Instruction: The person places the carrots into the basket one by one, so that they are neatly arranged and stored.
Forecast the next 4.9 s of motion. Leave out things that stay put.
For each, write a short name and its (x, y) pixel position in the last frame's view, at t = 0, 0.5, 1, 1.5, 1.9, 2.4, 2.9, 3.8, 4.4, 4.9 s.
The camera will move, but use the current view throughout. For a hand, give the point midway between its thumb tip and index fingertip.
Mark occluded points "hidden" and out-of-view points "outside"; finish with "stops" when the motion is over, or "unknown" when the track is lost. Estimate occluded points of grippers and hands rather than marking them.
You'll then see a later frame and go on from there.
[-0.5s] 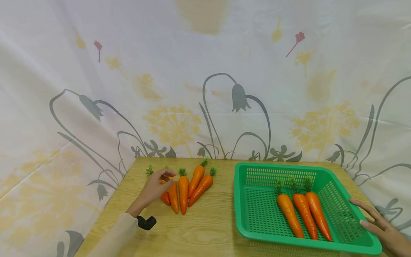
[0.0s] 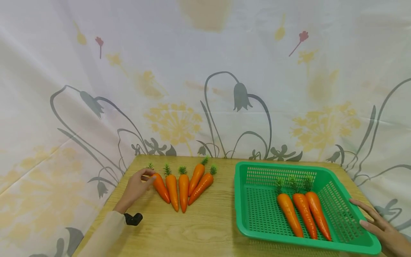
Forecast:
orange toy carrot: (161, 187) (161, 187) (161, 186) (162, 186) (160, 188) (159, 188) (162, 181) (178, 179) (190, 180) (206, 182)
left hand: (159, 175) (155, 173) (160, 172) (163, 173) (164, 175) (164, 174) (163, 167) (180, 165) (192, 164) (207, 165)

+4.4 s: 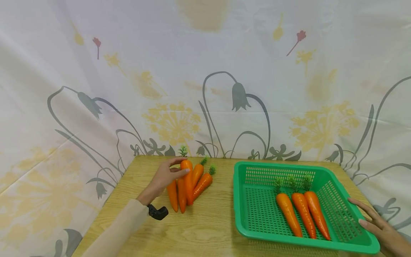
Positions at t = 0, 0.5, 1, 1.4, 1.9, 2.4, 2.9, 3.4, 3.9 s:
orange toy carrot: (188, 181) (203, 182) (219, 186) (234, 189) (253, 194) (271, 200) (277, 206) (276, 209) (277, 211)
left hand: (191, 164) (205, 165) (222, 170) (237, 172) (256, 177) (274, 183) (280, 190) (279, 195) (275, 195)

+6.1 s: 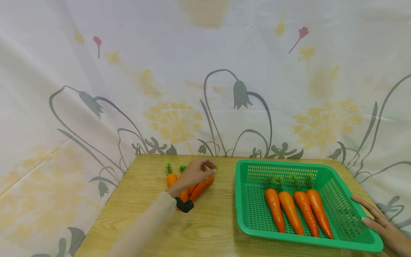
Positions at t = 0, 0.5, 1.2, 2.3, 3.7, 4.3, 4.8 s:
orange toy carrot: (172, 182) (172, 182) (172, 182) (174, 192) (176, 187) (187, 187) (199, 188)
left hand: (218, 169) (192, 170) (174, 177) (179, 178) (182, 169) (193, 168) (204, 168)

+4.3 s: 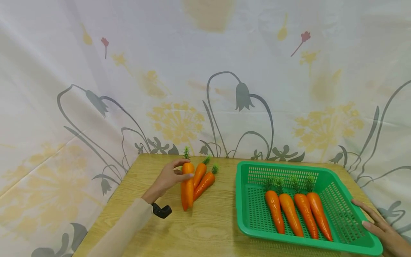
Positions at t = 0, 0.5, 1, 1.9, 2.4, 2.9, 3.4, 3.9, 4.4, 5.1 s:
orange toy carrot: (189, 183) (200, 185) (216, 186) (247, 190) (261, 193) (265, 195) (266, 200) (265, 205) stops
left hand: (194, 168) (205, 168) (220, 168) (252, 172) (266, 176) (270, 180) (271, 185) (268, 189) (269, 190) (252, 174)

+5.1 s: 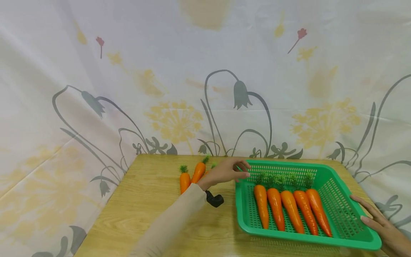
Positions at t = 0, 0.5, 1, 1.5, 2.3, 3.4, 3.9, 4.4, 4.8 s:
orange toy carrot: (185, 183) (185, 183) (185, 183) (185, 183) (185, 183) (182, 192) (182, 189) (187, 183) (195, 182)
left hand: (251, 172) (230, 171) (208, 171) (193, 174) (190, 176) (187, 178) (187, 172) (194, 167) (202, 164)

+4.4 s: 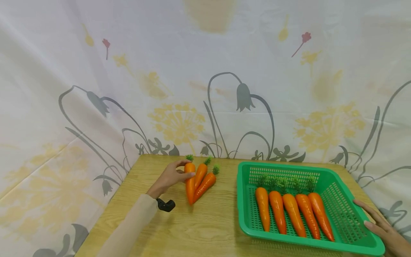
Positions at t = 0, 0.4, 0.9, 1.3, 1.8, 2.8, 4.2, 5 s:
orange toy carrot: (190, 181) (199, 180) (211, 180) (222, 181) (241, 183) (286, 196) (333, 214) (332, 215)
left hand: (196, 168) (204, 165) (216, 165) (228, 165) (246, 167) (291, 179) (331, 196) (319, 190)

